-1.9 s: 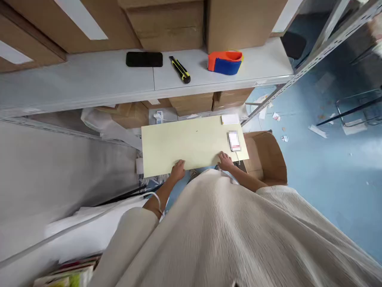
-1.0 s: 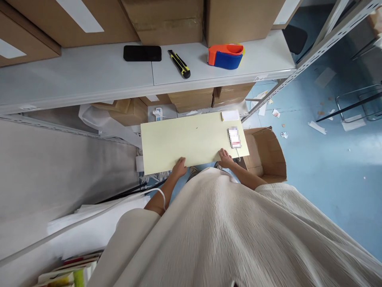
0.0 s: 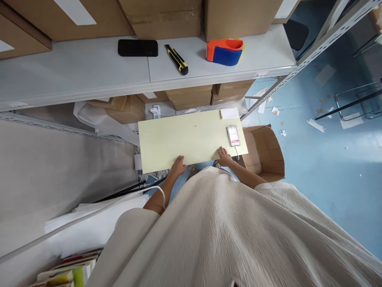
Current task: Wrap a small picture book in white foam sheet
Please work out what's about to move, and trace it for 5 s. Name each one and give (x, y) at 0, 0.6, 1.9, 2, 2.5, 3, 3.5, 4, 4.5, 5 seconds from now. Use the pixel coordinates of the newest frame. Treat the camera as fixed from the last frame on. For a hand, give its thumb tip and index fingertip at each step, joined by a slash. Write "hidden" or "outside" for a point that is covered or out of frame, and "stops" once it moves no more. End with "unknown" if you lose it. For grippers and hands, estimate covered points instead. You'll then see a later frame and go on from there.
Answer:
small pink picture book: hidden hidden outside outside outside outside outside outside outside (83, 254)
left hand: (185, 165)/(184, 156) (184, 164)/(184, 156) (179, 166)/(178, 157) (177, 168)/(174, 160) (169, 202)/(158, 198) (142, 251)/(128, 252) outside outside outside (88, 269)/(84, 270)
right hand: (217, 161)/(216, 148) (217, 161)/(217, 149) (209, 152)/(208, 143) (204, 150)/(203, 142) (176, 168)/(172, 163) (133, 222)/(135, 215) (90, 268)/(92, 262) outside (67, 284)/(67, 269) (94, 245)/(87, 231)

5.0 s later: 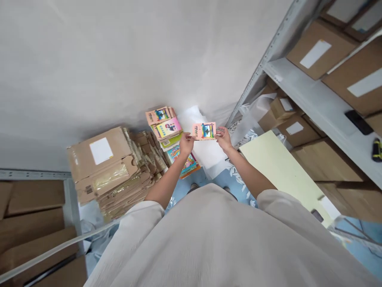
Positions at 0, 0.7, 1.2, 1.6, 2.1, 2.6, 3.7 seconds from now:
small pink picture book: (205, 131) (277, 164) (291, 171) (289, 173) (282, 173) (284, 174) (282, 165)
left hand: (194, 136)/(191, 134) (268, 156)/(268, 154) (283, 159)/(283, 157) (274, 172)/(276, 172) (273, 176)/(276, 174) (274, 178)/(277, 174) (270, 167)/(272, 165)
right hand: (214, 135)/(217, 127) (282, 165)/(280, 167) (290, 177)/(291, 180) (284, 181)/(285, 183) (278, 181)/(277, 182) (280, 178)/(279, 179) (278, 173)/(277, 172)

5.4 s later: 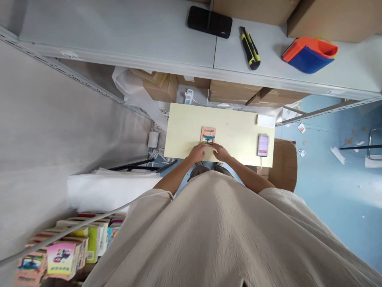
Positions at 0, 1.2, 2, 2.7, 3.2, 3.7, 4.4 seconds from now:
small pink picture book: (208, 136) (182, 117) stops
white foam sheet: (112, 191) (112, 191) (112, 191) (112, 191) (127, 196) (125, 200) (150, 169)
left hand: (203, 152)/(208, 146) (182, 137)/(183, 128) (183, 151)/(181, 141) (178, 187)/(170, 179) (162, 200)/(157, 192) (161, 200)/(157, 192) (175, 178)/(171, 167)
right hand: (214, 152)/(209, 145) (191, 137)/(187, 127) (196, 142)/(193, 137) (183, 172)/(179, 171) (165, 180)/(162, 176) (160, 183)/(160, 181) (187, 155)/(184, 154)

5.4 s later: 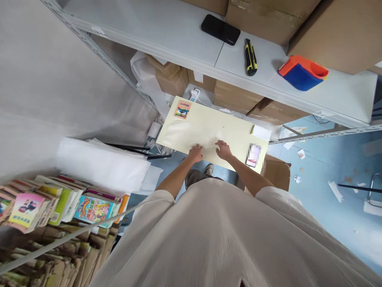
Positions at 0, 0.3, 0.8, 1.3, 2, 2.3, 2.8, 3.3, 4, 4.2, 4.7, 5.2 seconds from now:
small pink picture book: (183, 110) (183, 110) (183, 110) (183, 110) (181, 108) (180, 110) (199, 118) (211, 140) (209, 141) (209, 142) (209, 142) (209, 137)
left hand: (201, 155)/(203, 147) (203, 154)/(207, 148) (189, 146)/(194, 137) (181, 133)/(184, 126) (177, 119)/(178, 114) (176, 117)/(178, 118) (191, 124)/(193, 124) (202, 145)/(205, 138) (199, 152)/(206, 144) (200, 152)/(206, 144) (200, 152)/(206, 144) (200, 146)/(206, 143)
right hand: (217, 149)/(214, 144) (215, 155)/(214, 147) (217, 153)/(218, 147) (198, 131)/(199, 128) (182, 115)/(184, 115) (183, 116)/(186, 116) (202, 121)/(204, 124) (214, 145)/(215, 145) (215, 147)/(215, 147) (222, 149)/(225, 147) (215, 146)/(216, 146) (208, 147)/(206, 145)

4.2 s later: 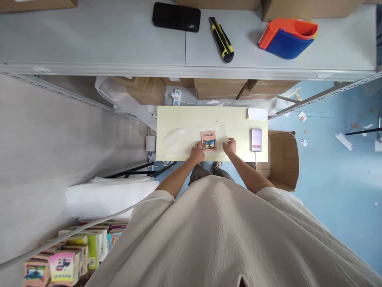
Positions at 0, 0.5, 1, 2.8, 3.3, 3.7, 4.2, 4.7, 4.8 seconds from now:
small pink picture book: (208, 141) (209, 141) (207, 137) (198, 138) (199, 137) (189, 134) (185, 138) (183, 137) (181, 137)
white foam sheet: (196, 141) (192, 141) (190, 141) (187, 139) (189, 138) (181, 134) stops
left hand: (203, 155)/(207, 144) (202, 154)/(207, 144) (201, 149)/(206, 143) (191, 143)/(190, 140) (195, 147)/(196, 143) (191, 143)/(190, 143) (178, 144)/(179, 143) stops
right hand: (224, 143)/(226, 140) (216, 144)/(216, 144) (210, 147)/(207, 146) (203, 143)/(204, 141) (205, 140)/(206, 140) (194, 134)/(193, 141) (192, 142)/(192, 143) (188, 142)/(190, 141) (187, 141)/(188, 140)

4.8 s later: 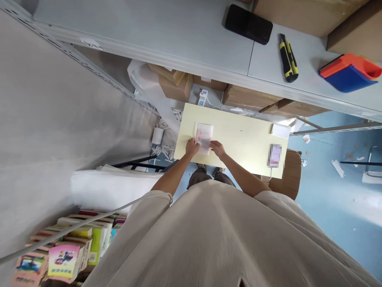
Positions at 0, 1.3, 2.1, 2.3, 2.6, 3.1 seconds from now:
small pink picture book: (204, 139) (194, 121) stops
white foam sheet: (203, 139) (194, 121) stops
orange and blue tape dispenser: (350, 73) (350, 73) (338, 73) (340, 75) (345, 84) (278, 139)
left hand: (198, 145)/(197, 142) (204, 145)/(207, 142) (223, 157)/(226, 154) (225, 157)/(227, 155) (227, 156)/(230, 154) (227, 155)/(229, 153)
right hand: (209, 143)/(209, 143) (245, 130)/(243, 128) (346, 79)/(349, 72) (360, 69)/(348, 81) (342, 91)/(340, 92) (270, 145)/(272, 143)

